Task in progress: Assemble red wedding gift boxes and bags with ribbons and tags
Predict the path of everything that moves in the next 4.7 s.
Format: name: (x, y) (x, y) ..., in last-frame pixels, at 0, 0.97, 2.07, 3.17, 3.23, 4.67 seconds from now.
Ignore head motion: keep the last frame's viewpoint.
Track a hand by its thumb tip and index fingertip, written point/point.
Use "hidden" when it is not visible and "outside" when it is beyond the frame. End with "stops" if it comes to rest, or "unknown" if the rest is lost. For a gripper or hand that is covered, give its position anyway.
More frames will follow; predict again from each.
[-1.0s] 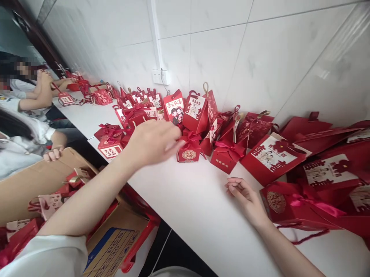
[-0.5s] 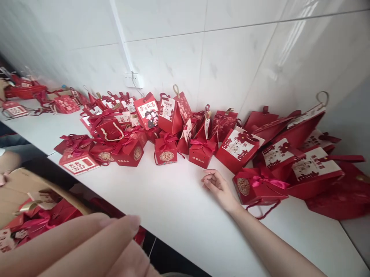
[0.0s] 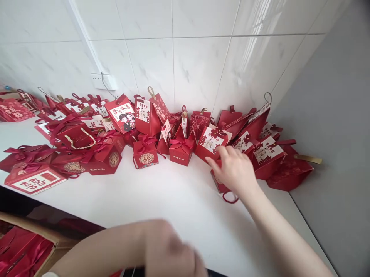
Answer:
red gift box with satin bow and cord handles: (223, 180) (195, 188) (183, 177) (178, 176) (178, 176) (180, 180)
left hand: (200, 229)/(208, 228) (183, 185)/(186, 170) (184, 169)/(182, 170) (172, 166)/(174, 165) (172, 167)/(173, 166) (178, 169)/(171, 172)

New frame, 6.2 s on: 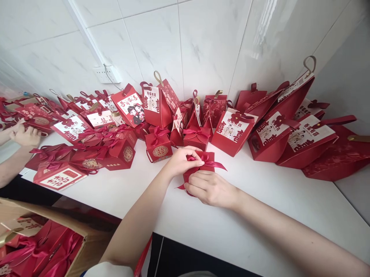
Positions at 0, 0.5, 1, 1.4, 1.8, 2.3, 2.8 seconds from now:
red gift box with satin bow and cord handles: (199, 168) (198, 172) (199, 171) (200, 171) (202, 176) (200, 182) (202, 181)
left hand: (205, 164)/(201, 163) (187, 146)/(193, 150) (194, 158)/(189, 158) (191, 160)/(195, 159) (200, 167)/(192, 172) (199, 176)/(194, 176) (198, 169)/(192, 172)
right hand: (189, 187)/(189, 192) (205, 168)/(198, 166) (209, 159)/(209, 159) (211, 163)/(210, 163) (209, 173)/(218, 171) (214, 175)/(213, 179) (210, 166)/(219, 174)

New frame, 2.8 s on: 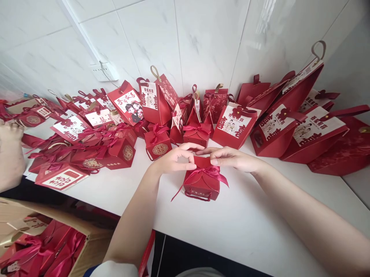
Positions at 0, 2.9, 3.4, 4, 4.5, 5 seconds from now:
red gift box with satin bow and cord handles: (202, 179) (197, 170) stops
left hand: (198, 167)/(192, 170) (199, 162)/(182, 159) (201, 165)/(182, 161) stops
right hand: (210, 164)/(219, 171) (216, 193)/(218, 199) (208, 171)/(214, 171) (202, 185)/(213, 198) (207, 187)/(214, 199) (213, 197)/(225, 207)

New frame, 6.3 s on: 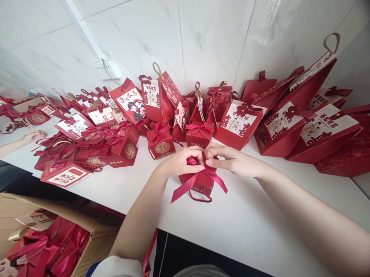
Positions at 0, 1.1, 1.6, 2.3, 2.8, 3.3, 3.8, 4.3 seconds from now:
red gift box with satin bow and cord handles: (198, 177) (197, 171) (197, 170) (198, 167) (197, 167) (196, 165) (200, 161) (194, 165)
left hand: (204, 169)/(200, 169) (194, 157)/(185, 163) (192, 160)/(183, 164) (192, 155)/(185, 158) (189, 149)/(197, 156) (192, 151)/(197, 155) (190, 155)/(184, 158) (187, 146)/(185, 150)
right hand: (206, 161)/(217, 166) (207, 155)/(213, 166) (209, 156)/(215, 165) (213, 148)/(213, 155) (193, 184)/(189, 181) (193, 189)/(181, 175) (186, 187)/(176, 175) (207, 178)/(197, 188)

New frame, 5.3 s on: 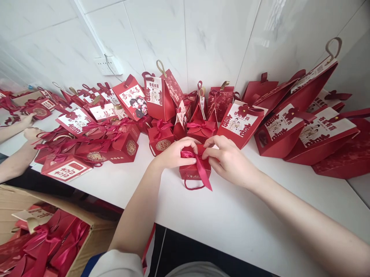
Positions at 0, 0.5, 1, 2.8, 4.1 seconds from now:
left hand: (196, 160)/(197, 156) (198, 147)/(191, 154) (197, 159)/(195, 157) (203, 160)/(199, 156) (192, 147)/(190, 148)
right hand: (211, 155)/(204, 160) (209, 157)/(205, 158) (197, 160)/(198, 138) (211, 191)/(213, 195) (219, 141)/(225, 149)

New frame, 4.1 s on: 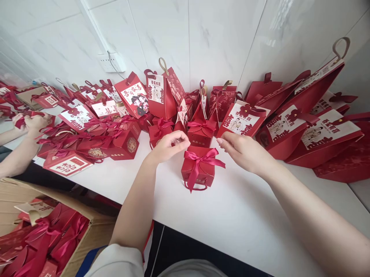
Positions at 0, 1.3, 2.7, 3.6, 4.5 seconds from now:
red gift box with satin bow and cord handles: (198, 167) (199, 168) (227, 155) (225, 159) (222, 160)
left hand: (192, 145)/(190, 147) (182, 180)/(199, 153) (210, 162)/(213, 152) (208, 160)/(213, 148) (201, 144)/(197, 147)
right hand: (219, 141)/(225, 149) (221, 175)/(212, 138) (243, 163)/(236, 145) (260, 152)/(243, 146) (246, 159)/(247, 160)

